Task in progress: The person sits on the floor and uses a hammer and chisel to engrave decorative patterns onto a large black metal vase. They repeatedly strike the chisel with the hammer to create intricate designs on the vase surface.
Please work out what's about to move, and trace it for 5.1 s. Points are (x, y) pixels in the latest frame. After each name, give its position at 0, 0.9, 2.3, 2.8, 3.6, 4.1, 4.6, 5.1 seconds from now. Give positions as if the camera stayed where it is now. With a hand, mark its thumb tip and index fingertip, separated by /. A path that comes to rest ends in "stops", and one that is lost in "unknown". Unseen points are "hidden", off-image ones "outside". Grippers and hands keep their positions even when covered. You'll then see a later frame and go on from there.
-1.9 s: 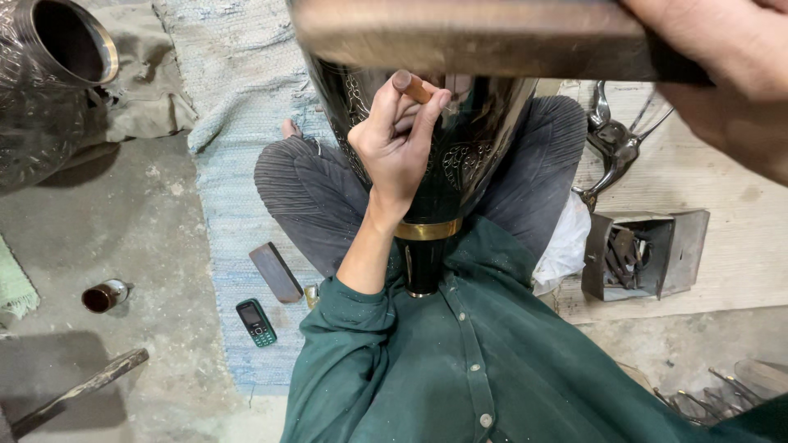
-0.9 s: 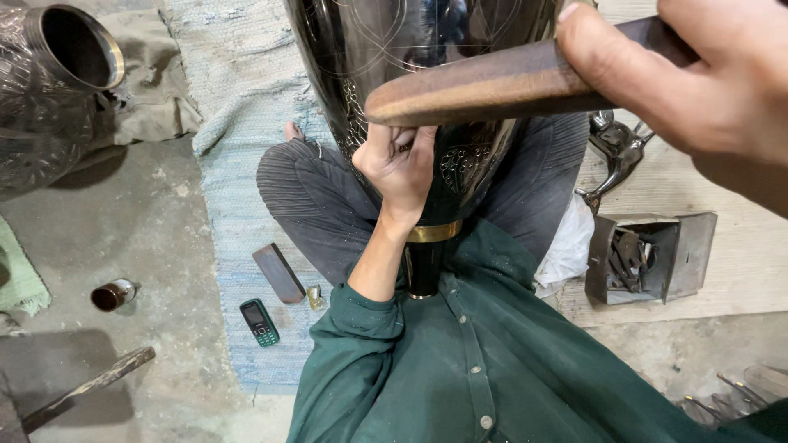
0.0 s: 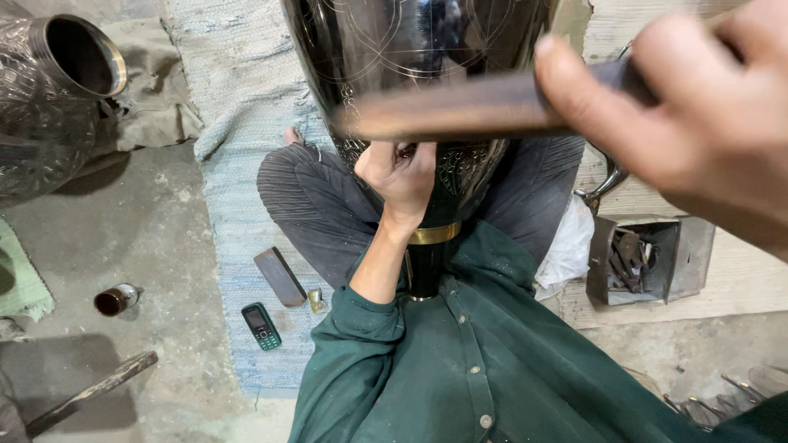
orange-handled chisel: hidden (456, 83) (509, 124) (509, 155) (463, 85) (476, 100) (487, 103) (428, 104)
flat wooden mallet stick: (511, 106) (567, 128) (584, 158) (589, 219) (551, 162) (641, 141) (660, 118) (561, 93)
left hand: (428, 120)/(413, 116) (465, 104)/(466, 57) (492, 135)/(533, 111) (482, 143)/(524, 141) (467, 108)/(480, 61) (472, 123)/(495, 85) (475, 126)/(496, 84) (448, 108)/(433, 80)
right hand: (628, 96)/(554, 42) (574, 179)/(600, 156) (600, 191)/(624, 179) (572, 202)/(592, 192) (544, 203)/(567, 179) (593, 177)/(618, 159) (636, 155)/(654, 128) (682, 113)/(663, 69)

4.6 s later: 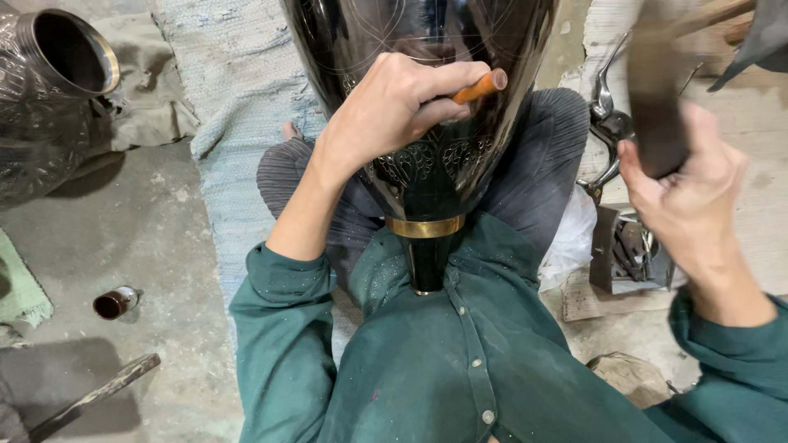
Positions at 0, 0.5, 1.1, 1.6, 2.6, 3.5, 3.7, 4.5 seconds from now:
orange-handled chisel: (478, 89) (418, 92) (434, 82) (430, 75) (434, 72) (448, 84) (450, 85) (495, 123)
flat wooden mallet stick: (656, 98) (554, 76) (631, 49) (580, 69) (577, 68) (701, 63) (660, 71) (616, 176)
left hand: (467, 113)/(487, 68) (439, 96)/(422, 67) (444, 103)/(439, 55) (445, 92)/(430, 44) (447, 92)/(435, 45) (456, 104)/(453, 60) (458, 104)/(457, 62) (478, 129)/(519, 104)
right hand: (633, 138)/(651, 109) (679, 92)/(658, 45) (672, 102)/(673, 61) (651, 120)/(654, 63) (647, 114)/(642, 67) (659, 110)/(660, 96) (663, 118)/(670, 101) (579, 194)/(602, 177)

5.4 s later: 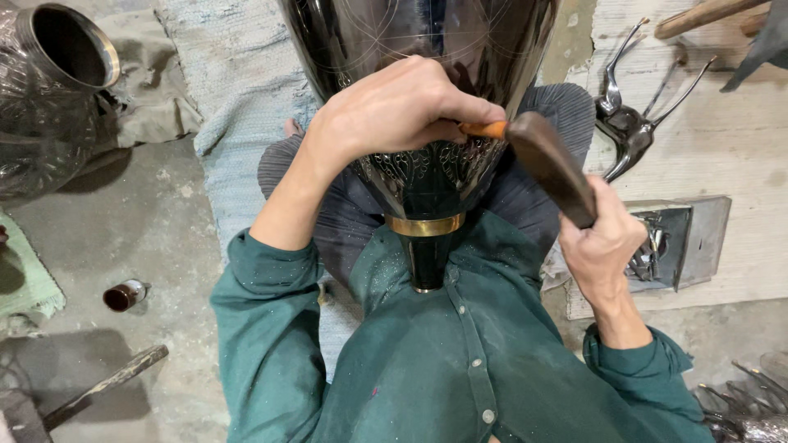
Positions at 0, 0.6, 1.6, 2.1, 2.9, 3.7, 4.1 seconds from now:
orange-handled chisel: (484, 129) (399, 95) (462, 76) (442, 78) (407, 79) (408, 83) (403, 99)
flat wooden mallet stick: (554, 170) (556, 75) (633, 64) (665, 49) (554, 57) (538, 31) (509, 62)
left hand: (466, 133)/(502, 109) (425, 95)/(389, 75) (464, 102)/(465, 50) (455, 98)/(443, 59) (427, 82)/(413, 36) (425, 94)/(406, 66) (417, 98)/(400, 85)
right hand: (571, 192)/(592, 178) (623, 108)/(618, 80) (676, 104)/(682, 80) (681, 96)/(681, 51) (647, 87)/(636, 35) (657, 43)/(610, 1) (611, 47)/(578, 7)

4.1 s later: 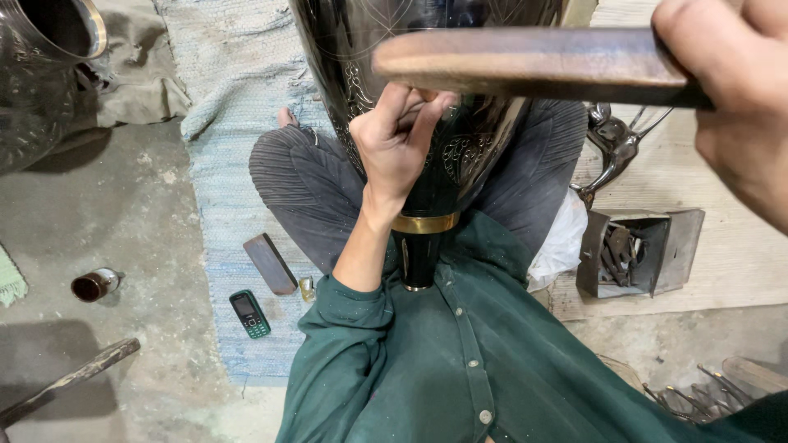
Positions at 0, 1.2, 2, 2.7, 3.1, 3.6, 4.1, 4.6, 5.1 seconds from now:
orange-handled chisel: (427, 95) (403, 132) (453, 95) (493, 98) (487, 86) (439, 98) (436, 105) (432, 112) (425, 94)
flat wooden mallet stick: (554, 65) (500, 148) (594, 98) (605, 109) (652, 96) (581, 72) (546, 84) (577, 72) (589, 68)
left hand: (442, 95)/(426, 81) (432, 120)/(418, 109) (457, 110)/(455, 69) (480, 118)/(505, 77) (478, 113)/(501, 66) (453, 105)/(442, 75) (437, 112)/(430, 104) (447, 118)/(433, 109) (443, 102)/(428, 71)
right hand: (659, 59)/(637, 15) (624, 125)/(562, 61) (652, 154)/(657, 116) (659, 141)/(681, 121) (676, 133)/(692, 92) (685, 77)/(679, 41) (717, 94)/(668, 38) (714, 116)/(678, 56) (701, 108)/(690, 62)

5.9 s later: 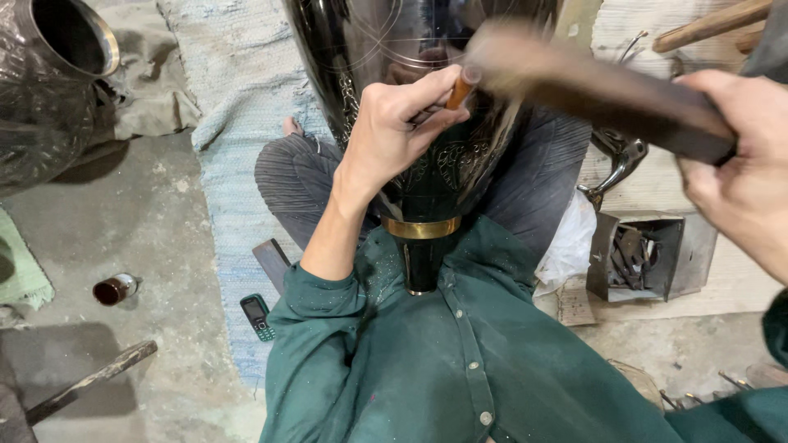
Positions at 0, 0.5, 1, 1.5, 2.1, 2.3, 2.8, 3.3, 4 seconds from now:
orange-handled chisel: (461, 90) (490, 108) (483, 111) (480, 114) (430, 61) (445, 41) (458, 46) (515, 80) (520, 77)
flat wooden mallet stick: (609, 96) (661, 117) (649, 133) (703, 125) (570, 114) (585, 93) (713, 42) (632, 121) (592, 140)
left hand: (465, 114)/(468, 64) (479, 130)/(501, 90) (479, 134)/(495, 94) (476, 137)/(491, 101) (446, 76)/(438, 33) (466, 66)/outside (471, 68)/(466, 4) (497, 99)/(546, 49) (498, 97)/(551, 53)
right hand: (678, 127)/(680, 91) (650, 165)/(665, 138) (643, 173)/(657, 136) (640, 171)/(658, 136) (596, 165)/(614, 138) (618, 143)/(627, 116) (689, 79)/(718, 27) (637, 155)/(666, 125) (595, 176)/(621, 145)

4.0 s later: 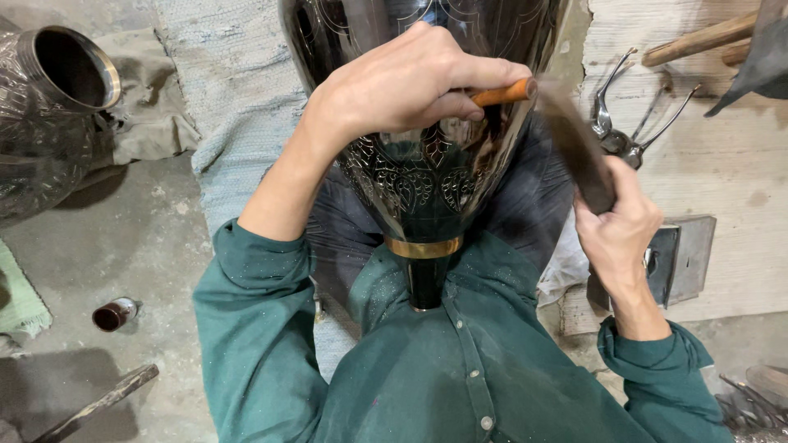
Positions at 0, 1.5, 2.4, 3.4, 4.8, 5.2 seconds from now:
orange-handled chisel: (500, 95) (427, 47) (431, 49) (397, 81) (508, 113) (511, 94)
flat wooden mallet stick: (576, 150) (577, 41) (604, 35) (511, 29) (651, 171) (603, 155)
left hand: (480, 114)/(528, 72) (442, 67)/(419, 7) (445, 75)/(435, 15) (422, 87)/(395, 75) (481, 124)/(529, 94) (486, 109)/(533, 76)
right hand: (581, 185)/(604, 155) (661, 68)/(650, 27) (668, 82)/(670, 38) (648, 53)/(633, 2) (581, 179)/(610, 154) (566, 187)/(595, 158)

